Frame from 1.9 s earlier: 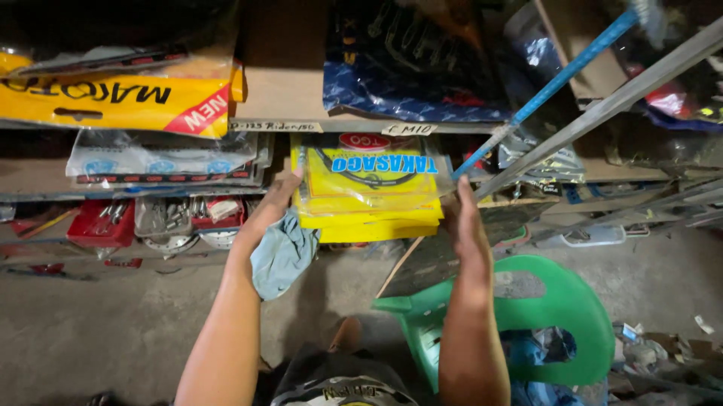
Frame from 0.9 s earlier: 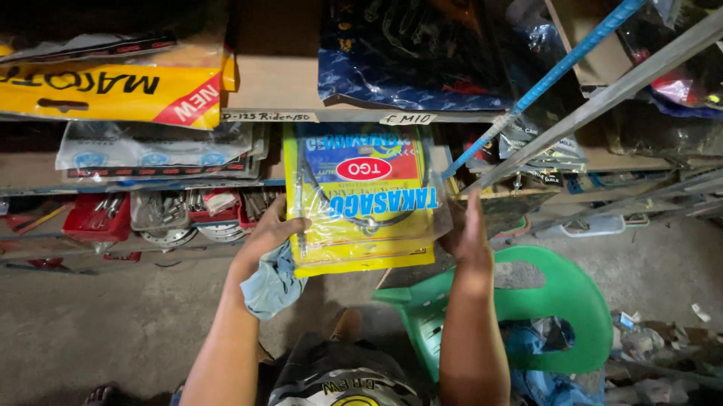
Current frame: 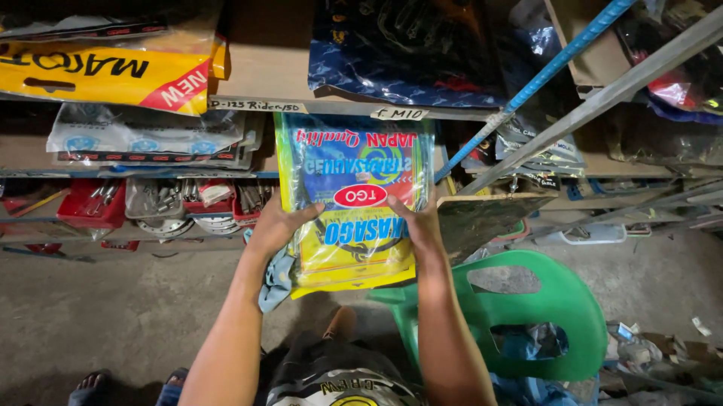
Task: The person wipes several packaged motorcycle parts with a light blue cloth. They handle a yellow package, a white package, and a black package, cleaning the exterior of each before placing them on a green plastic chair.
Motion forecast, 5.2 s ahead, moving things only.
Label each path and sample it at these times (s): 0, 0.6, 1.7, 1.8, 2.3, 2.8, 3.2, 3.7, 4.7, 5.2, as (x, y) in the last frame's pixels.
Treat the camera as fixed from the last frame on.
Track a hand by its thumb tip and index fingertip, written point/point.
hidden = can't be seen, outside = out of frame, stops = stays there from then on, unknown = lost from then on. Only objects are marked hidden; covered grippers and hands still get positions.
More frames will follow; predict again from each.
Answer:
light blue cloth: (276, 282) (260, 301) (409, 323) (415, 319) (431, 301) (412, 280) (413, 294) (435, 293) (244, 295) (95, 302)
stack of yellow Takasago packages: (356, 203) (355, 218) (502, 331) (500, 327) (488, 311) (470, 316) (476, 315) (437, 368) stops
white Monarch package: (147, 132) (147, 132) (147, 132) (147, 132) (147, 132) (147, 132) (147, 132) (147, 132) (147, 132) (134, 194)
stack of black packages: (152, 160) (152, 160) (152, 160) (152, 160) (152, 160) (152, 160) (152, 160) (152, 160) (152, 160) (143, 222)
left hand: (329, 209)/(311, 206) (324, 232)/(312, 234) (477, 314)/(443, 315) (475, 308)/(446, 311) (477, 298)/(455, 290) (453, 299)/(430, 294) (449, 289)/(441, 287) (458, 281)/(449, 274) (222, 270)/(241, 267) (68, 232)/(62, 213)
right hand: (374, 197)/(410, 179) (386, 230)/(405, 224) (506, 366)/(500, 367) (506, 361)/(499, 361) (482, 336)/(481, 337) (476, 331)/(466, 339) (470, 337)/(489, 356) (426, 298)/(436, 290) (265, 267)/(264, 260) (247, 222)/(256, 209)

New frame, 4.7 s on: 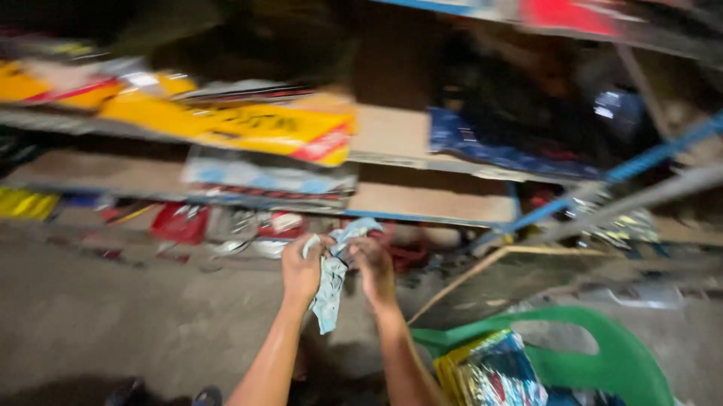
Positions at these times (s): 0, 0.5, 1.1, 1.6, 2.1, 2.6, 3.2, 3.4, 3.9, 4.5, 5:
light blue cloth: (332, 271) (212, 262) (218, 250) (219, 251) (240, 263) (251, 255) (230, 278) (203, 273) (198, 265) (219, 268) (206, 300)
white Monarch package: (269, 175) (265, 176) (268, 182) (274, 182) (271, 184) (289, 183) (288, 180) (282, 183) (283, 187) (287, 189) (282, 204)
stack of black packages: (269, 198) (264, 200) (268, 204) (275, 205) (273, 208) (292, 207) (292, 221) (288, 225) (286, 229) (294, 234) (287, 265)
left hand: (318, 247)/(334, 245) (204, 202)/(193, 187) (210, 203)/(208, 204) (212, 205)/(203, 209) (227, 212)/(236, 225) (246, 210)/(253, 214) (220, 238)/(245, 239) (164, 200)/(207, 208) (217, 179)/(223, 211) (234, 196)/(233, 207) (224, 228)/(226, 230)
right hand: (350, 249)/(347, 244) (335, 210)/(338, 201) (330, 212)/(319, 222) (331, 211)/(324, 210) (330, 205)/(317, 224) (336, 213)/(347, 217) (352, 234)/(358, 229) (385, 213)/(380, 209) (351, 166)/(368, 174) (333, 175)/(367, 180) (324, 202)/(354, 198)

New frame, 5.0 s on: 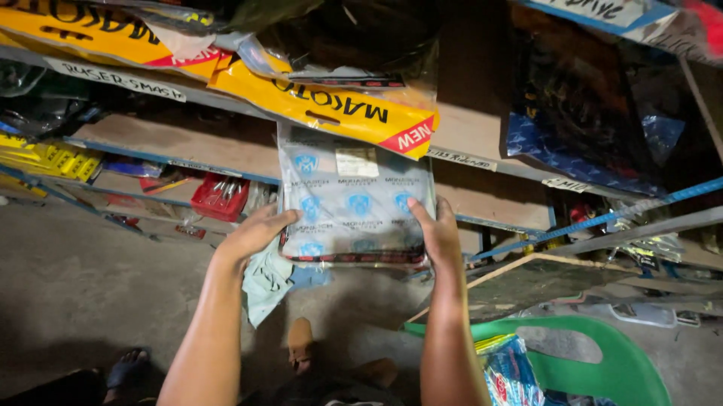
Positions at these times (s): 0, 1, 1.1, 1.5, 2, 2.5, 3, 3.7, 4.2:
light blue cloth: (269, 280) (256, 246) (259, 246) (266, 245) (264, 241) (266, 242) (261, 235) (281, 271) (310, 276)
white Monarch package: (356, 194) (348, 203) (343, 205) (352, 203) (351, 202) (353, 206) (351, 206) (372, 235) (407, 252)
stack of black packages: (355, 255) (347, 278) (346, 283) (354, 280) (353, 282) (352, 286) (347, 288) (377, 243) (412, 259)
left hand: (294, 211)/(288, 213) (309, 186)/(287, 196) (313, 196)/(296, 194) (315, 190)/(301, 190) (308, 182)/(300, 187) (288, 154)/(285, 164) (295, 151)/(290, 157) (325, 228)/(319, 214) (361, 252)/(364, 239)
right hand: (399, 197)/(419, 195) (406, 217)/(408, 215) (400, 225)/(405, 216) (399, 189)/(418, 188) (403, 177)/(413, 182) (408, 177)/(425, 182) (409, 176)/(411, 184) (422, 225)/(427, 210) (458, 278)/(462, 262)

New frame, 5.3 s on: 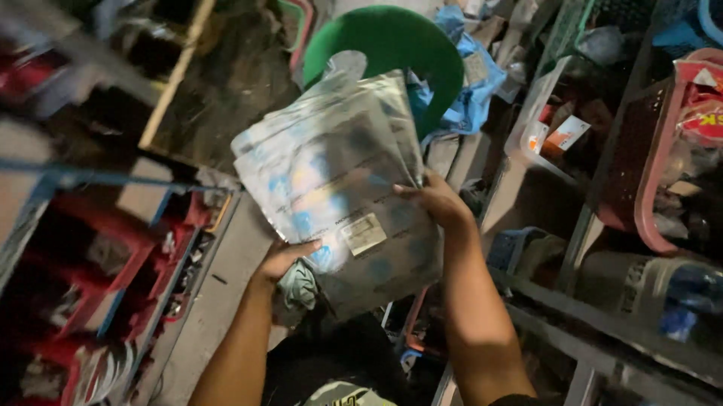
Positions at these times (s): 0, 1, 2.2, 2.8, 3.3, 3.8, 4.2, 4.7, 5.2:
light blue cloth: (297, 284) (369, 224) (365, 223) (346, 233) (355, 233) (346, 237) (349, 217) (339, 222) (282, 263)
white Monarch package: (339, 205) (373, 160) (369, 155) (365, 162) (361, 163) (352, 166) (338, 142) (328, 130) (228, 192)
stack of black packages: (352, 194) (372, 166) (366, 161) (365, 169) hidden hidden hidden hidden hidden
left hand: (318, 245)/(315, 230) (370, 190)/(365, 193) (355, 183)/(349, 201) (343, 205)/(340, 207) (348, 197)/(345, 205) (348, 188)/(336, 205) (340, 171)/(341, 182) (325, 159)/(330, 160) (220, 252)/(222, 229)
right hand: (395, 193)/(403, 176) (390, 183)/(384, 213) (386, 177)/(388, 207) (383, 218)/(385, 206) (378, 201)/(375, 187) (354, 195)/(348, 194) (336, 205)/(341, 179) (342, 200)/(340, 203) (330, 200)/(331, 177)

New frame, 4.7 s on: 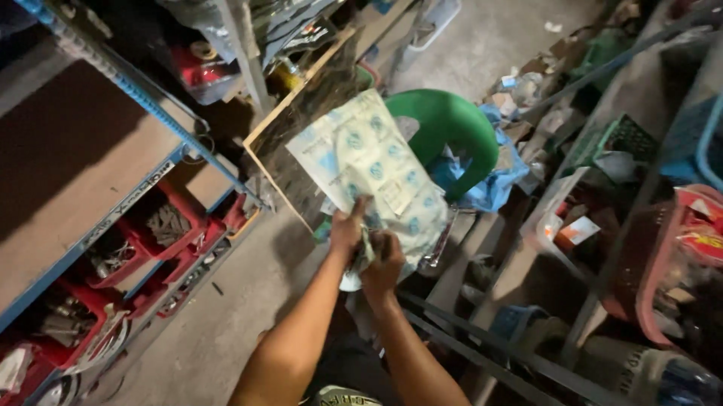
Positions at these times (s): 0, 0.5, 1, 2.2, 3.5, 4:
light blue cloth: (364, 254) (315, 276) (209, 329) (198, 335) (109, 355) (115, 344)
white Monarch package: (371, 175) (294, 209) (201, 265) (135, 297) (112, 336) (174, 281)
left hand: (363, 198)/(365, 199) (275, 255)/(278, 237) (172, 323)/(186, 297) (141, 356)/(119, 330) (44, 371)/(74, 302) (120, 325)/(128, 294)
right hand: (374, 236)/(372, 238) (370, 234)/(373, 216) (206, 275)/(221, 235) (156, 261)/(171, 249) (114, 370)/(95, 332) (106, 361)/(91, 334)

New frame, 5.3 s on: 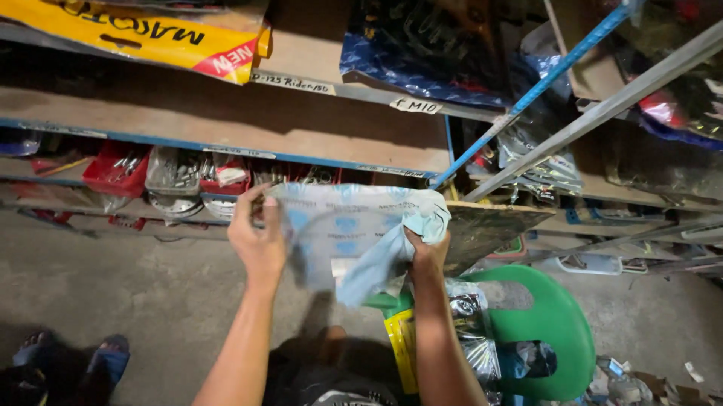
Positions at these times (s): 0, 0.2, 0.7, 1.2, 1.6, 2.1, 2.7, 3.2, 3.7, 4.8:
light blue cloth: (401, 239) (398, 234) (408, 226) (348, 233) (344, 236) (380, 207) (445, 210) (421, 203) (386, 188) (386, 216)
white Monarch package: (345, 235) (344, 214) (346, 272) (394, 240) (391, 234) (357, 264) (355, 242) (328, 235) (335, 239) (368, 275)
left hand: (274, 198)/(272, 186) (324, 217)/(305, 183) (353, 261)/(355, 254) (352, 231)/(356, 224) (333, 232)/(343, 226) (342, 242)/(345, 245) (324, 222)/(310, 249) (266, 198)/(261, 229) (288, 210)/(290, 234) (351, 258)/(355, 259)
right hand: (396, 227)/(427, 214) (391, 228)/(417, 217) (397, 225)/(408, 219) (350, 226)/(357, 204) (355, 238)/(354, 227) (351, 215)/(379, 218) (421, 207)/(438, 212) (410, 192)/(425, 211) (374, 197)/(389, 203) (365, 221)/(397, 232)

